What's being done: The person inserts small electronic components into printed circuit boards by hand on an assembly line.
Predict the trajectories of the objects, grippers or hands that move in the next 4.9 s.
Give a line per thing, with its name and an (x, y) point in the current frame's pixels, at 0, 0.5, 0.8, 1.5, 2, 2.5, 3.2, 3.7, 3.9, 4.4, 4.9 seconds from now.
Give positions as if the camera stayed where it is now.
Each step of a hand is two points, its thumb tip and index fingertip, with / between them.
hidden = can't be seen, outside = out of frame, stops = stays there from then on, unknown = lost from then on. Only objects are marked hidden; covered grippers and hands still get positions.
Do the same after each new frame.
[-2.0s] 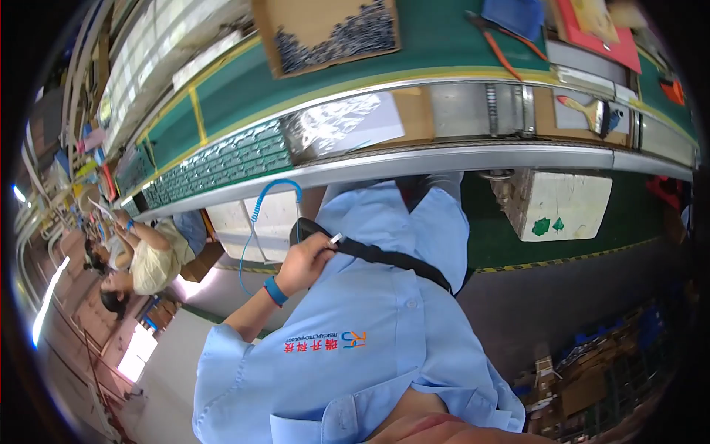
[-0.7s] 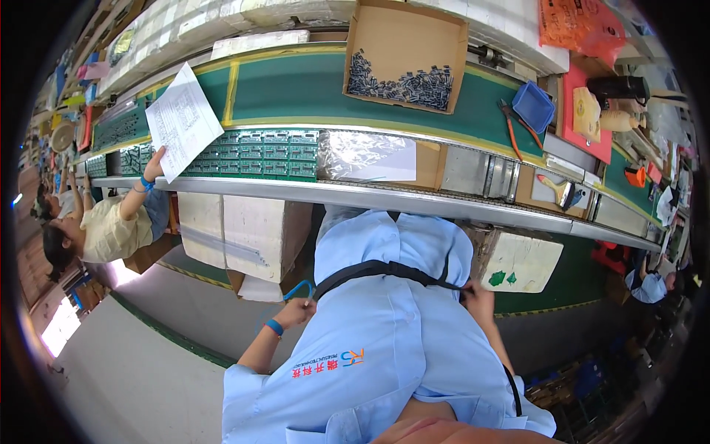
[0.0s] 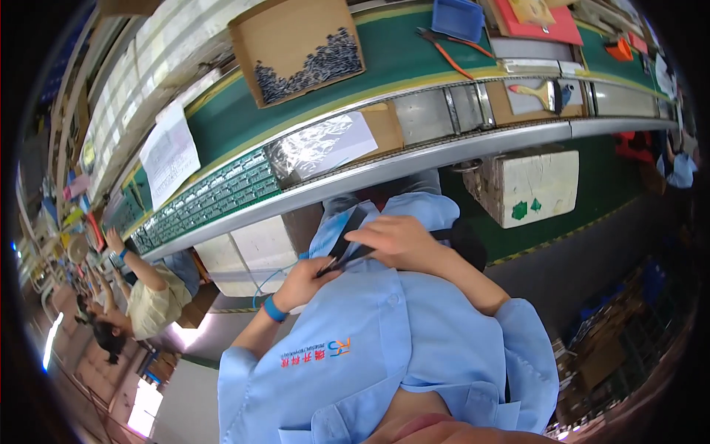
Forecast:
left hand: (340, 275)/(334, 273) (334, 253)/(335, 254) (350, 238)/(349, 233) (386, 187)/(387, 179) (365, 159)/(363, 151) (354, 175)/(354, 169) (265, 231)/(259, 220) (294, 211)/(291, 206) (292, 216)/(294, 212) (298, 212)/(301, 213) (286, 211)/(297, 215)
right hand: (374, 245)/(363, 233) (446, 301)/(446, 307) (451, 303)/(447, 308) (488, 261)/(485, 264) (480, 192)/(479, 191) (460, 200)/(457, 195) (344, 209)/(331, 207) (339, 200)/(322, 193) (335, 196)/(320, 187) (334, 197)/(330, 194) (336, 200)/(333, 197)

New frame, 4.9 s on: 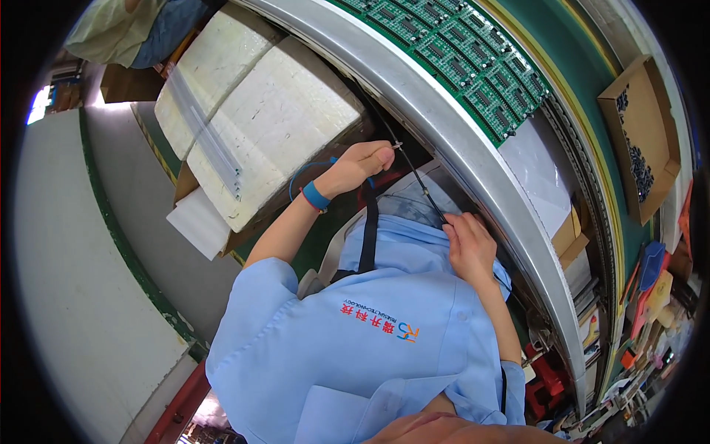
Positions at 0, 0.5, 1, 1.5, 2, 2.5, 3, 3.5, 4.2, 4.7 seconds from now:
green circuit board panel: outside outside outside outside outside (418, 8) (481, 60) (492, 58) (482, 52) (497, 74)
green circuit board panel: (408, 22) (408, 22) (408, 22) outside (416, 15) (540, 137) (564, 186) (561, 179) (567, 185) (576, 204)
green circuit board panel: (488, 80) (488, 80) (488, 80) (463, 59) (520, 130) (588, 244) (601, 282) (600, 279) (620, 299) (631, 283)
orange-handled cutting pliers: (632, 283) (632, 283) (632, 283) (632, 283) (632, 283) (632, 283) (632, 283) (632, 283) (636, 196) (642, 162)
left hand: (391, 146)/(384, 168) (403, 140)/(396, 158) outside outside outside outside (373, 50)/(388, 22) (377, 49)/(392, 23) (375, 57)/(396, 33) (404, 75)/(428, 50)
right hand: (449, 226)/(451, 218) (450, 233)/(452, 217) (563, 259)/(561, 248) (577, 228)/(574, 222) (573, 270)/(573, 261) (576, 313)/(577, 306) (569, 291)/(574, 283) (624, 262)/(628, 259) (634, 205)/(640, 207) (640, 172)/(642, 165)

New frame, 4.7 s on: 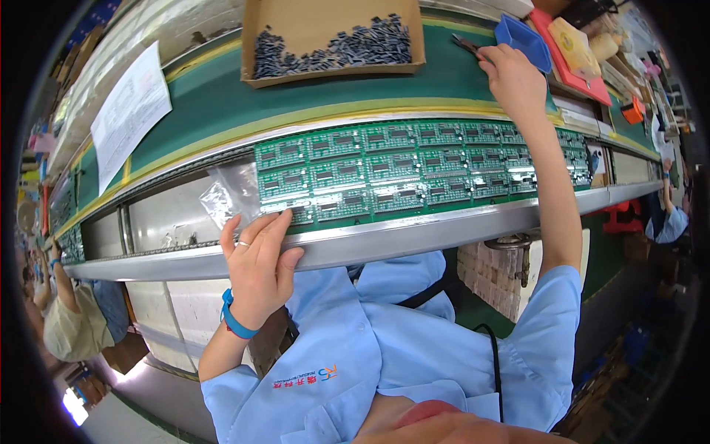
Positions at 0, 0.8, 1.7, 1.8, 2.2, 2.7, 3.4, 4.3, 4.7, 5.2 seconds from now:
green circuit board panel: (338, 175) (378, 166) (428, 151) stops
green circuit board panel: (477, 163) (507, 153) (537, 152) (571, 154) stops
green circuit board panel: (568, 159) (582, 153) (603, 145) (603, 145) (592, 154) (600, 157) stops
orange-handled cutting pliers: (479, 52) (526, 80) stops
handful of small black capacitors: hidden hidden hidden hidden hidden hidden hidden hidden (425, 128) (439, 148)
left hand: (296, 246)/(287, 214) (286, 240)/(280, 205) (274, 240)/(269, 206) (273, 239)/(267, 208) (275, 237)/(272, 204) (333, 236)/(330, 203) (379, 50)/(365, 36) outside (436, 92)/(450, 99) (428, 122)/(446, 130)
right hand: (487, 65)/(483, 58) (505, 183)/(505, 163) (544, 176)/(550, 161) (554, 172)/(561, 157) (601, 163)/(606, 157) (623, 162)/(624, 155) (434, 60)/(439, 48) (481, 141)/(469, 137) (481, 180)/(470, 177) (475, 189)/(473, 181)

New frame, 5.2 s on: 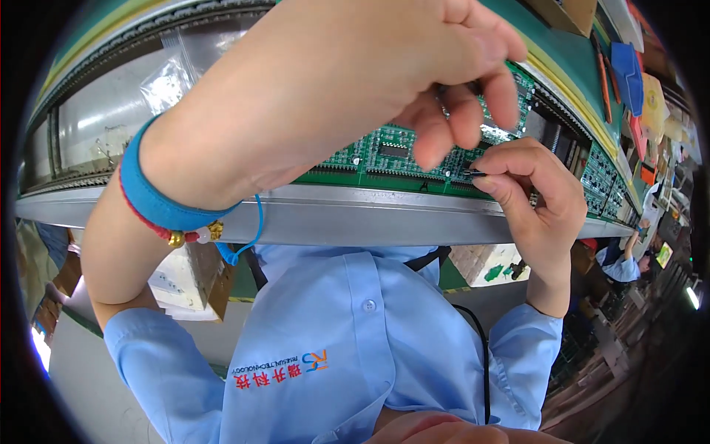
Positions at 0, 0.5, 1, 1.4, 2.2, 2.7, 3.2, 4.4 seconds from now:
handful of small black capacitors: (457, 91) (467, 123) hidden hidden (395, 31) (409, 32) (405, 35) (241, 25)
small black capacitor: (473, 173) (462, 175) (451, 175) stops
left hand: (458, 32)/(487, 65) (463, 60)/(470, 84) (489, 84)/(474, 97) (518, 105)/(488, 106) outside/(437, 17) (482, 19)/(464, 38) (508, 53)/(477, 68) outside
right hand: (479, 178)/(484, 166) (473, 173)/(478, 162) (501, 179)/(500, 148) (522, 116)/(539, 95) (481, 130)/(486, 114) (480, 129)/(493, 117) (529, 110)/(548, 79) (493, 71)/(494, 62)

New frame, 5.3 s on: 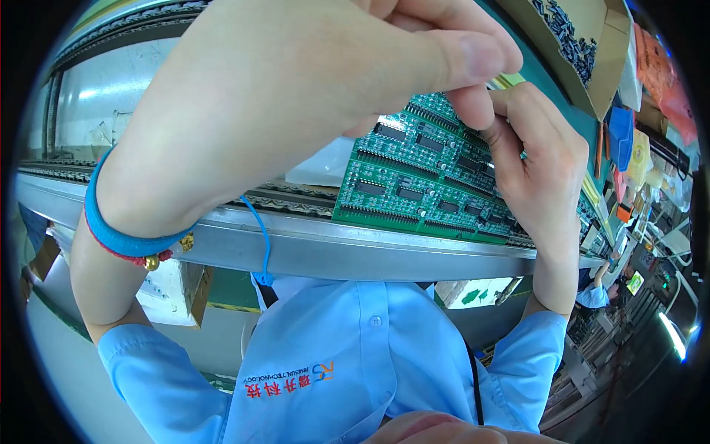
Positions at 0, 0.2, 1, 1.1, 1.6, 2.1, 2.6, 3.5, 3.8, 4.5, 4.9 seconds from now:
small black capacitor: hidden hidden (515, 150) (484, 165) (456, 159) hidden hidden hidden hidden hidden hidden
small black capacitor: hidden hidden hidden hidden hidden hidden (496, 189) (440, 204) (434, 208) (433, 208) hidden
left hand: (461, 72)/(455, 73) (487, 98)/(475, 94) (493, 104)/(478, 91) (490, 84)/(476, 67) (502, 74)/(492, 78) (501, 118)/(479, 115) (492, 90)/(474, 85) (403, 15)/(425, 24) (306, 12)/(367, 12) (474, 16)/(529, 39) outside/(463, 9)
right hand: (479, 111)/(491, 113) (524, 108)/(523, 88) (510, 153)/(523, 137) (489, 167)/(497, 152) (467, 160)/(466, 152) (508, 144)/(534, 108) (485, 189)/(504, 178) (445, 204)/(457, 200) (449, 212)/(454, 199) (450, 221)/(459, 208) (367, 257)/(351, 210)

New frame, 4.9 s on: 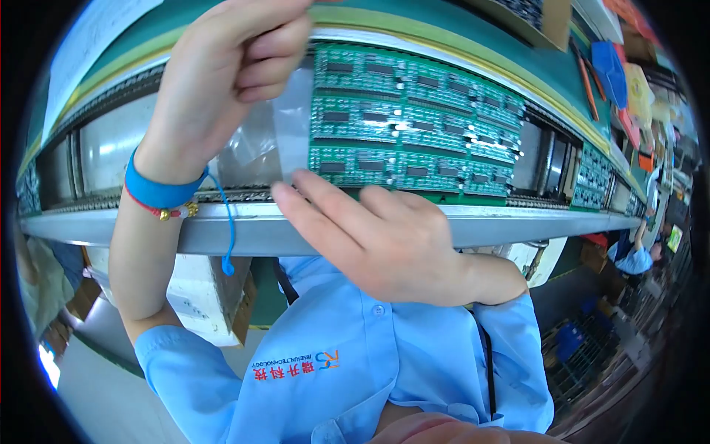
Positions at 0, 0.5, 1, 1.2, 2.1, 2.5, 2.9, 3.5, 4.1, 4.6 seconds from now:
green circuit board panel: (419, 124) (508, 152) (590, 179) (628, 256) (628, 256) (628, 256) (628, 256) hidden hidden hidden
left hand: outside/(335, 3) outside (286, 1)/outside outside (49, 204)/(51, 200) (50, 203)/(50, 192) (50, 202)/(49, 192) (46, 230)/(46, 224) (36, 216)/(35, 212) (31, 205)/(32, 204)
right hand: (336, 236)/(305, 194) (409, 224)/(397, 186) (505, 201)/(500, 179) (542, 197)/(542, 180) (567, 177)/(568, 164) (563, 158)/(567, 143) (562, 159)/(564, 143) (569, 115)/(572, 107) (557, 43)/(554, 26) (539, 23)/(542, 12)

